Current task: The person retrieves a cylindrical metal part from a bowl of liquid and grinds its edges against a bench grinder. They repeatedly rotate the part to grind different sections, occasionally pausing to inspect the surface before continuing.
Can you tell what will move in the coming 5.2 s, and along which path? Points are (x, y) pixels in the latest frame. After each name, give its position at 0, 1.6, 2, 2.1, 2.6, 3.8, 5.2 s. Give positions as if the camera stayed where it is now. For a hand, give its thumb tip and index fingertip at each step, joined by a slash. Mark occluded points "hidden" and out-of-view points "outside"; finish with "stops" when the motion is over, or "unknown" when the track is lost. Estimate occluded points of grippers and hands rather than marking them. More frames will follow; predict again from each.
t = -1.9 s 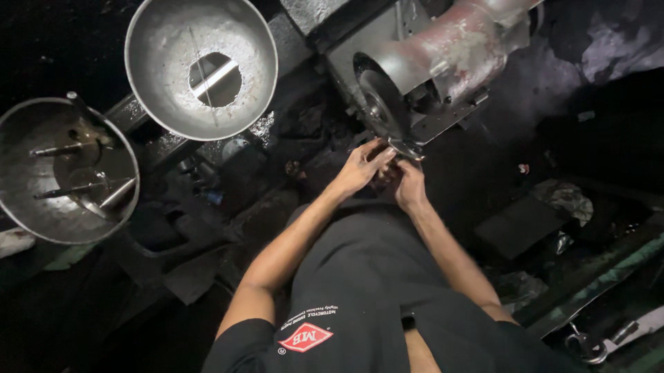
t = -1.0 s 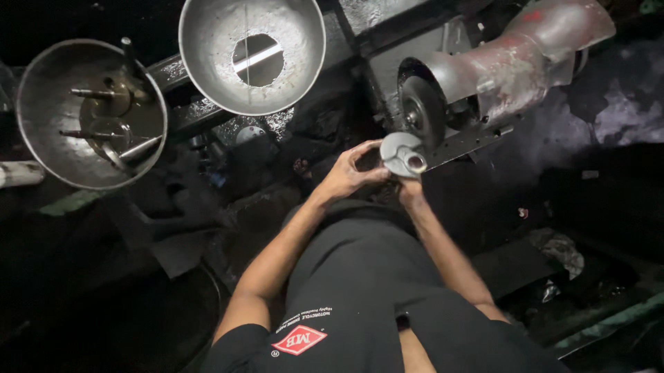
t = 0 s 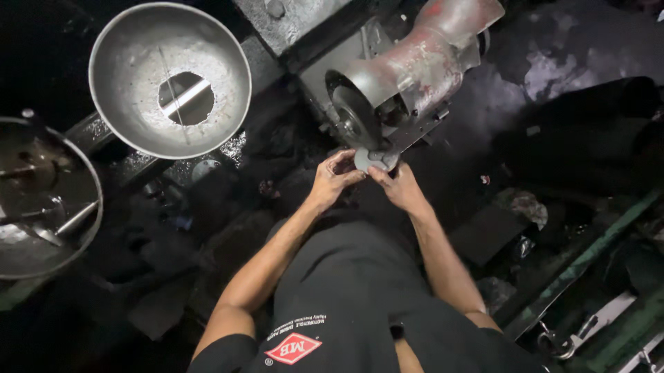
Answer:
round metal disc with shaft: (376, 161) (356, 187) (324, 171) (331, 164) (349, 143) (378, 162) (373, 145)
right hand: (373, 170)/(373, 162) (364, 194)/(347, 205) (347, 171)/(327, 166) (349, 164)/(329, 166) (362, 148)/(352, 144) (400, 162)/(375, 163) (416, 135)/(359, 144)

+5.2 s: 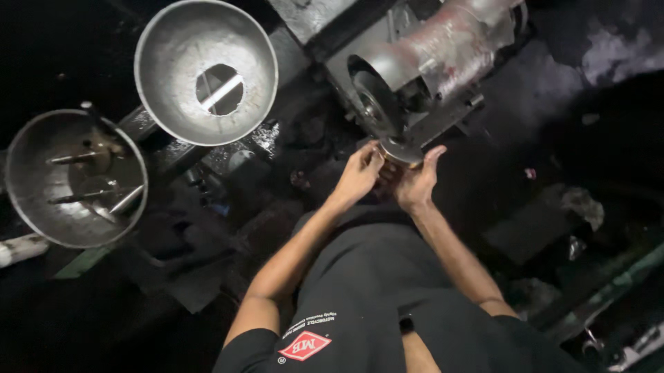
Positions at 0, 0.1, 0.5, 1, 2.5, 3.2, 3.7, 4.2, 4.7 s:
round metal disc with shaft: (400, 154) (400, 151) (386, 138) (388, 144) (405, 183) (412, 151) (413, 206) (390, 151) (391, 148)
left hand: (381, 151)/(386, 143) (379, 151)/(386, 146) (370, 138)/(378, 138) (370, 146)/(376, 137) (397, 200)/(405, 168) (407, 153)/(402, 146) (383, 220)/(401, 180) (380, 156)/(383, 160) (380, 153)/(383, 157)
right hand: (447, 146)/(386, 153) (448, 144)/(385, 152) (428, 127)/(374, 136) (431, 136)/(379, 141) (443, 162)/(396, 168) (447, 141)/(400, 140) (458, 174)/(393, 182) (432, 150)/(377, 160) (429, 143)/(379, 154)

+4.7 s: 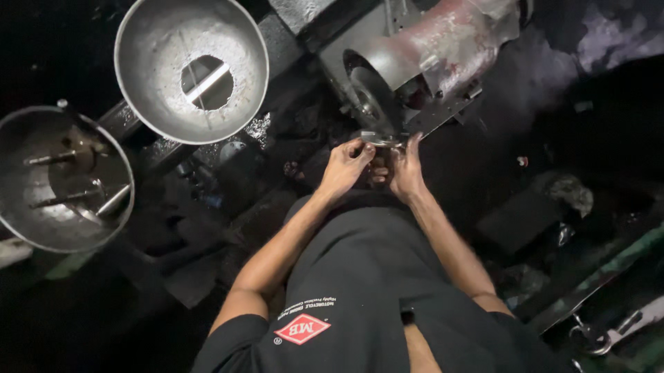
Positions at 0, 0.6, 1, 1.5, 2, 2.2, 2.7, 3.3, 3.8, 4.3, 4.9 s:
round metal disc with shaft: (384, 140) (375, 149) (387, 146) (417, 161) (376, 153) (367, 145) (380, 148) (368, 146) (375, 143) (375, 157) (375, 139)
left hand: (372, 146)/(376, 150) (367, 163)/(368, 151) (379, 150)/(379, 138) (404, 171)/(408, 147) (364, 164)/(367, 157) (356, 162)/(354, 144) (379, 155)/(371, 143) (363, 159)/(360, 147) (375, 151)/(372, 139) (370, 171)/(369, 149) (374, 149)/(372, 137)
right hand: (423, 135)/(371, 147) (393, 155)/(362, 161) (395, 149)/(375, 145) (414, 176)/(409, 154) (387, 157)/(377, 172) (373, 153)/(378, 166) (392, 149)/(386, 158) (382, 150)/(378, 166) (389, 147)/(385, 162) (385, 170)/(379, 170) (392, 140)/(385, 159)

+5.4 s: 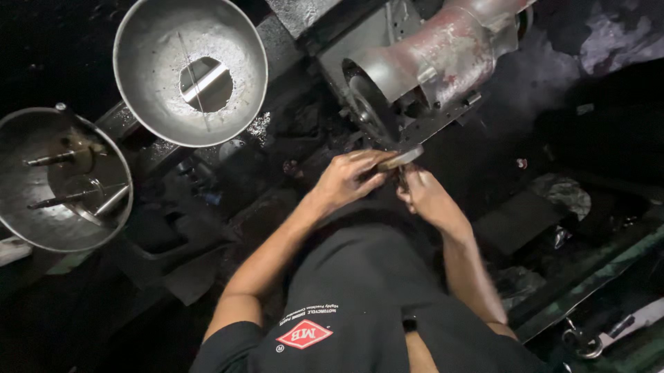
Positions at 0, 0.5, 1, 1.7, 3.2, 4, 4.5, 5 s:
round metal disc with shaft: (399, 160) (371, 152) (376, 148) (371, 153) (377, 146) (388, 156) (373, 140) (381, 145)
left hand: (382, 180)/(389, 155) (369, 166)/(368, 157) (379, 155)/(374, 152) (368, 167)/(368, 155) (374, 152)/(367, 152) (383, 171)/(381, 149) (369, 151)/(366, 138) (383, 146)/(374, 144)
right hand: (400, 170)/(399, 180) (389, 155)/(379, 174) (392, 152)/(386, 170) (389, 151)/(380, 171) (391, 150)/(382, 169) (396, 163)/(386, 173) (391, 143)/(380, 163) (396, 150)/(389, 165)

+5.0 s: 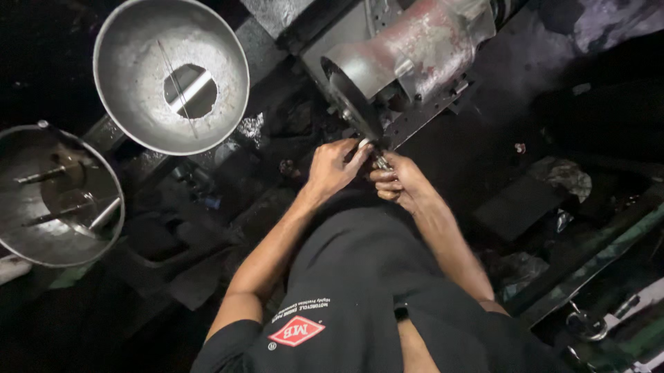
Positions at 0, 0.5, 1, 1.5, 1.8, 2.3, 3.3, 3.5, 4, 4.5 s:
round metal disc with shaft: (367, 147) (356, 149) (356, 145) (373, 152) (357, 147) (358, 145) (351, 140) (354, 139) (363, 147) (349, 147)
left hand: (369, 149)/(360, 147) (351, 165)/(349, 151) (355, 156)/(350, 151) (364, 168)/(362, 148) (351, 164)/(351, 150) (357, 153)/(344, 157) (346, 158)/(340, 148) (349, 152)/(338, 152) (357, 158)/(347, 155) (343, 167)/(338, 159)
right hand: (383, 151)/(377, 167) (375, 148)/(365, 167) (374, 150)/(367, 165) (387, 149)/(378, 164) (374, 147)/(367, 161) (376, 145)/(371, 163) (369, 143)/(361, 162) (368, 146)/(364, 161) (374, 149)/(372, 164) (367, 146)/(362, 160)

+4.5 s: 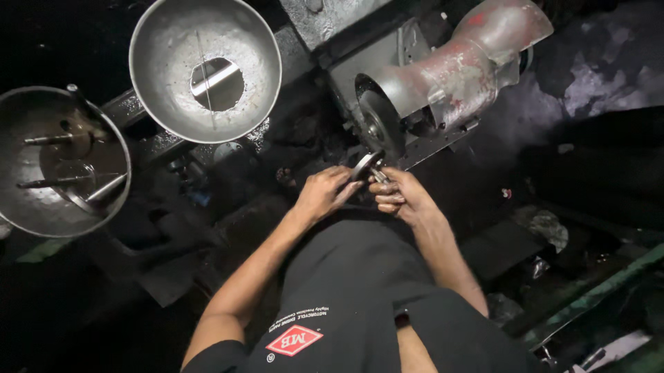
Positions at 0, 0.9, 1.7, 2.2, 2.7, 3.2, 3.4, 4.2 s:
round metal disc with shaft: (366, 166) (377, 171) (371, 158) (374, 160) (367, 152) (369, 153) (381, 165) (371, 156)
left hand: (358, 184)/(354, 176) (372, 186)/(370, 166) (372, 167)/(361, 165) (374, 167)/(363, 163) (363, 163)/(360, 156) (370, 158)/(366, 154) (374, 175)/(373, 160) (369, 161)/(362, 159)

